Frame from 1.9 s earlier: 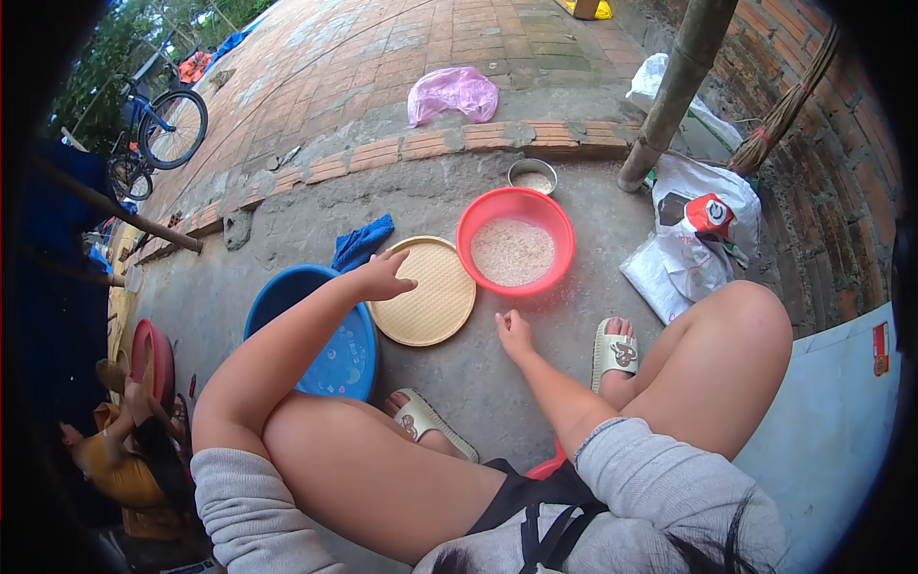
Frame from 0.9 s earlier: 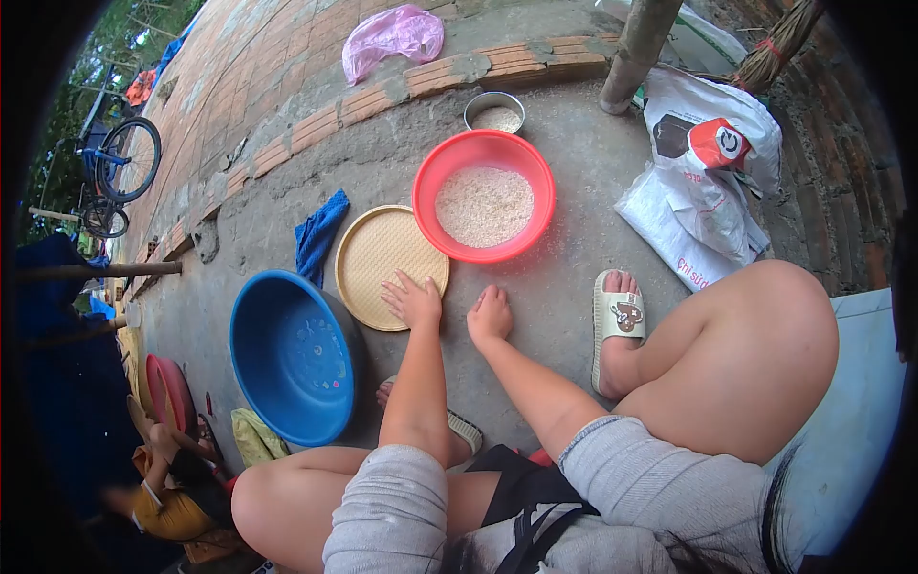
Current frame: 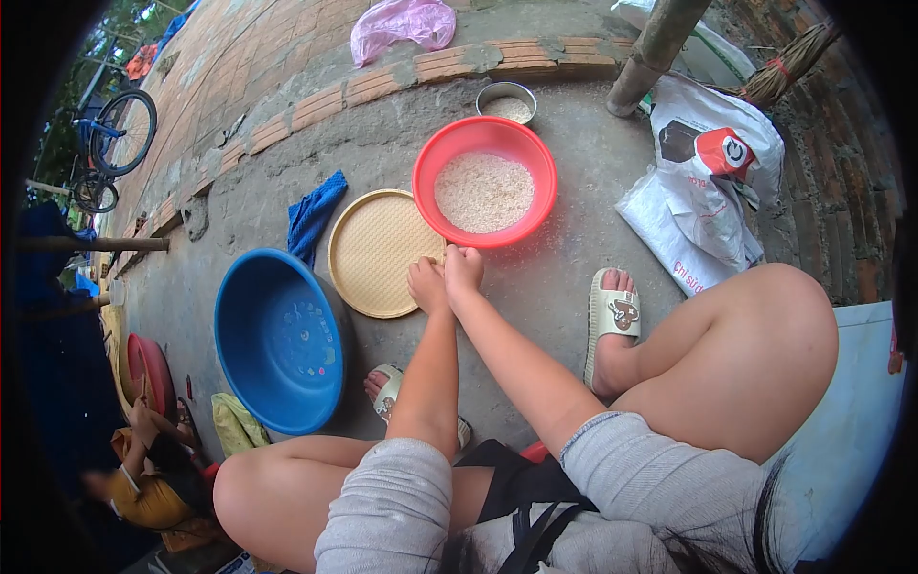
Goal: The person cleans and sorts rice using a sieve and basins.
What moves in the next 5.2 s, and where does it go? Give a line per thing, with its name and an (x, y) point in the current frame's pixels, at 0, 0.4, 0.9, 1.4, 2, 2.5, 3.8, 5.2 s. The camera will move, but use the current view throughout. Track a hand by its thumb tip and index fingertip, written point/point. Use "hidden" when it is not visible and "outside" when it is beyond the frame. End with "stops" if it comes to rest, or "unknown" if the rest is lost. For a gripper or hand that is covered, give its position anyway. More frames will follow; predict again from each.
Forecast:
round woven bamboo tray: (387, 254) (387, 254) (387, 254) (387, 254) (387, 254) (387, 254) (387, 254) (396, 275)
red plastic basin of rice: (485, 182) (485, 182) (493, 201) (547, 182) stops
handful of rice: hidden hidden hidden hidden (489, 227) (419, 243) (393, 279) (403, 278)
left hand: (435, 268)/(428, 264) (442, 249)/(448, 251) (461, 200)/(449, 187) (470, 191)/(458, 182) (464, 213)/(478, 208) (390, 228)/(405, 222) (375, 275)/(381, 271) (371, 330)/(369, 326)
right hand: (452, 248)/(450, 255) (459, 206)/(451, 214) (473, 246)/(476, 243) (515, 203)/(528, 191) (508, 209)/(496, 211) (440, 209)/(426, 223) (417, 256)/(425, 250) (444, 261)/(454, 271)

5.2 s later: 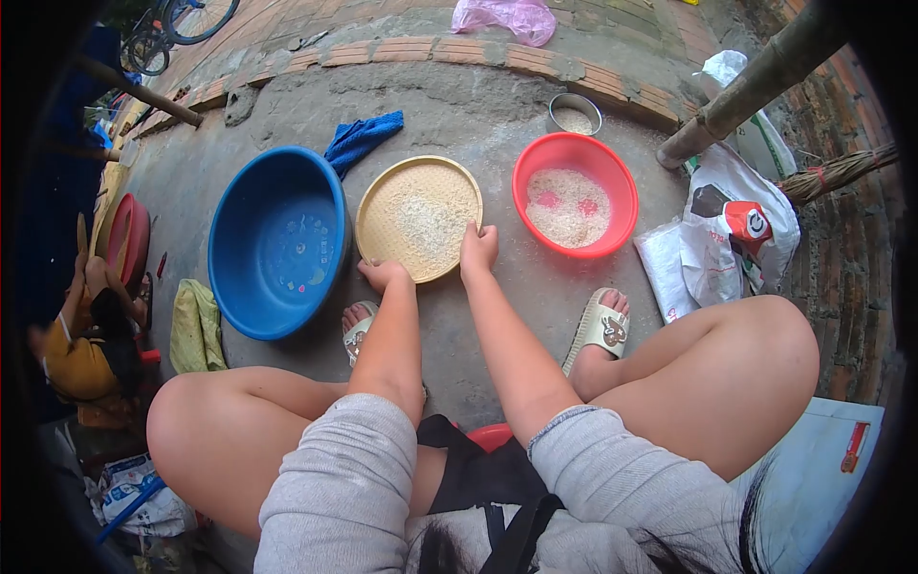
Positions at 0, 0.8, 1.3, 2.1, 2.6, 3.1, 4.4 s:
round woven bamboo tray: (419, 220) (463, 215) (474, 213) (453, 220) stops
handful of rice: (426, 224) (447, 217) (458, 209) (456, 218) (461, 209) (448, 208) (411, 303)
left hand: (375, 261)/(372, 257) (407, 243)/(398, 238) (415, 238)/(406, 232) (406, 248)/(390, 238) (438, 224)/(429, 200) (502, 219)/(501, 201) (427, 172)/(445, 155)
right hand: (471, 221)/(475, 235) (524, 236)/(521, 248) (526, 241)/(523, 253) (503, 242)/(509, 251) (505, 241)/(518, 241) (505, 240)/(517, 241) (438, 135)/(408, 112)

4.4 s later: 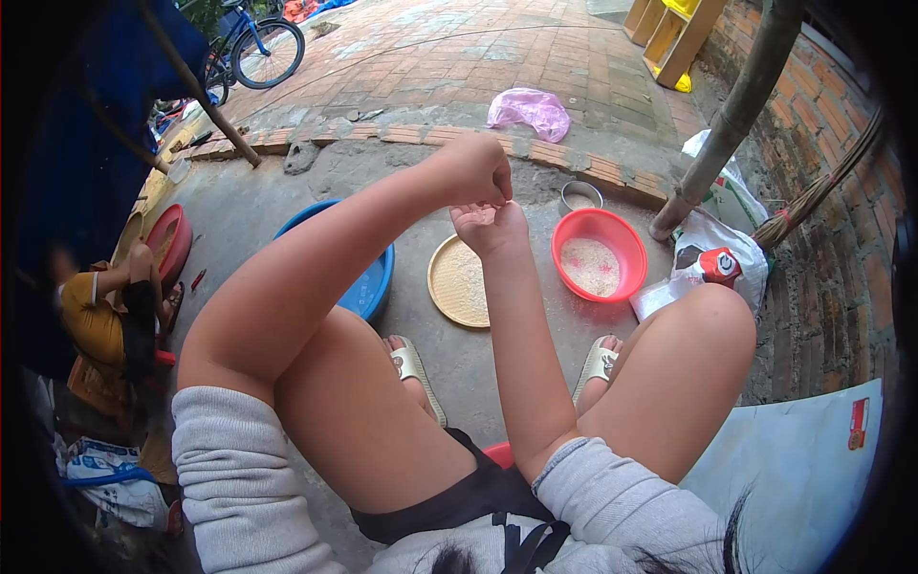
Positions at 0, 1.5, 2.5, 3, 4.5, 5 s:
left hand: (492, 199)/(502, 193) (498, 153)/(519, 166) (476, 154)/(484, 165) (498, 188)/(495, 195) (477, 177)/(483, 189) (516, 177)/(506, 184)
right hand: (494, 188)/(476, 172) (493, 141)/(493, 163) (515, 163)/(483, 158) (496, 191)/(485, 183) (523, 258)/(540, 241) (455, 317)/(455, 313)

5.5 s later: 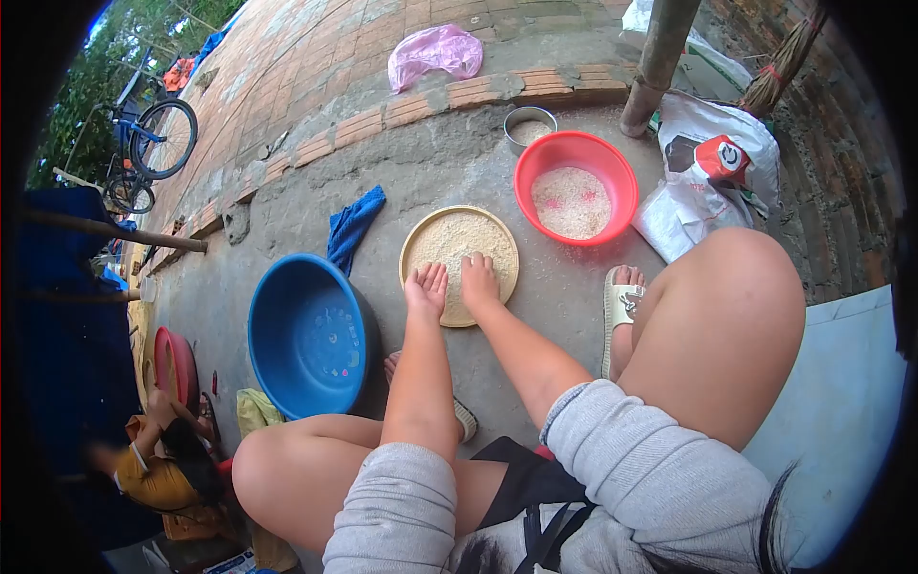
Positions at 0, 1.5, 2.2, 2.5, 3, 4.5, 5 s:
left hand: (413, 269)/(431, 262) (437, 273)/(449, 266) (439, 275)/(448, 268) (443, 277)/(454, 271) (441, 276)/(452, 268) (474, 290)/(466, 282) (476, 254)/(473, 251)
right hand: (467, 278)/(468, 262) (486, 274)/(483, 268) (489, 267)/(489, 256) (474, 274)/(473, 270) (491, 259)/(488, 251) (480, 250)/(469, 250) (483, 245)/(473, 245)

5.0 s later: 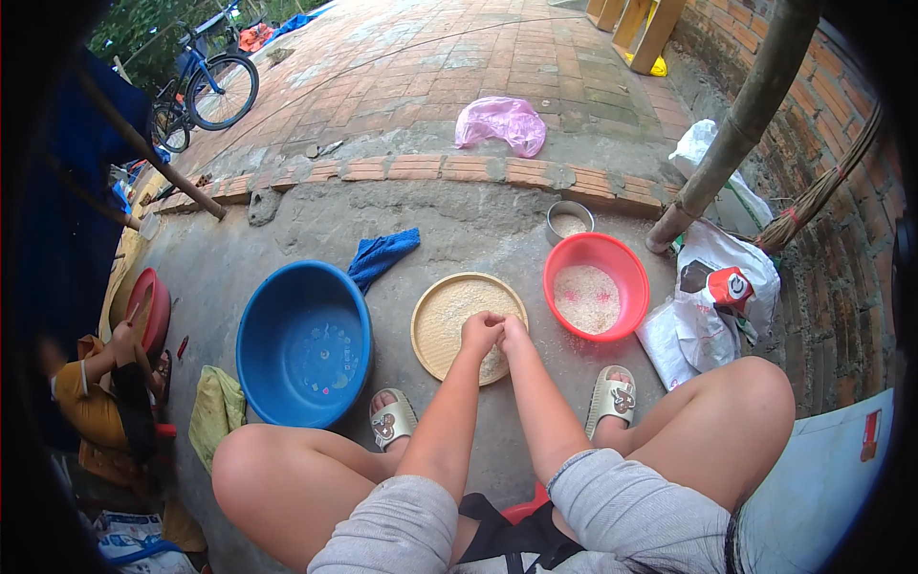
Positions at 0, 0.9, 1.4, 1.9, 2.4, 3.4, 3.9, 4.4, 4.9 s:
left hand: (495, 321)/(493, 318) (496, 343)/(492, 337) (510, 322)/(511, 322) (481, 348)/(481, 347) (491, 317)/(484, 306) (472, 329)/(471, 329) (468, 328)/(468, 329) (447, 331)/(457, 329) (442, 336)/(455, 332)
right hand: (499, 315)/(489, 312) (513, 317)/(501, 314) (512, 315)/(502, 313) (511, 311)/(502, 307) (508, 307)/(497, 305) (538, 239)/(531, 234) (490, 320)/(496, 310) (457, 335)/(457, 331) (473, 345)/(475, 342)

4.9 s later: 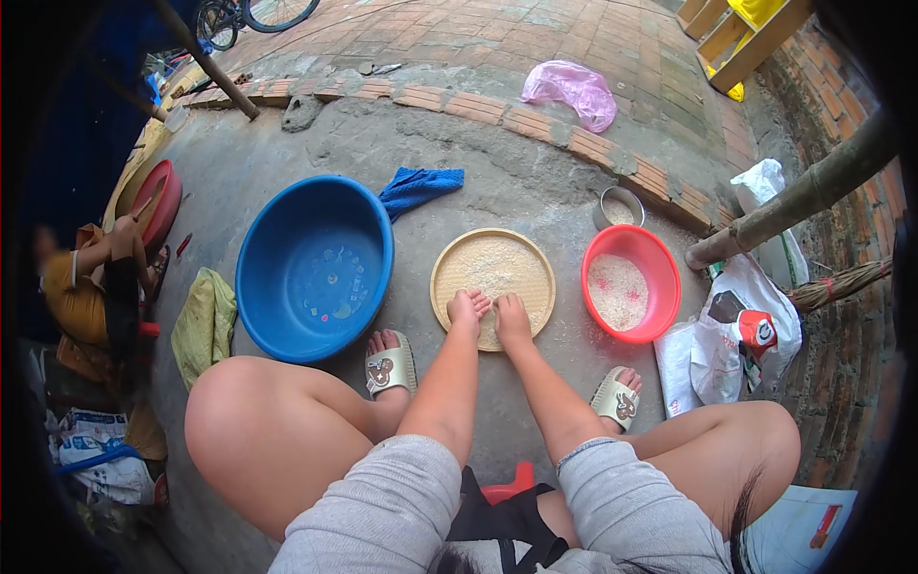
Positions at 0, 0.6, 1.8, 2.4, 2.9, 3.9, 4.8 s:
left hand: (464, 289)/(478, 289) (462, 284)/(474, 285) (535, 282)/(529, 287) (499, 300)/(500, 300) (516, 281)/(514, 276) (504, 318)/(503, 310) (501, 307)/(500, 297)
right hand: (495, 308)/(498, 305) (502, 287)/(508, 274) (538, 291)/(528, 288) (545, 282)/(534, 277) (545, 282)/(537, 275) (541, 281)/(528, 275) (587, 241)/(581, 232)

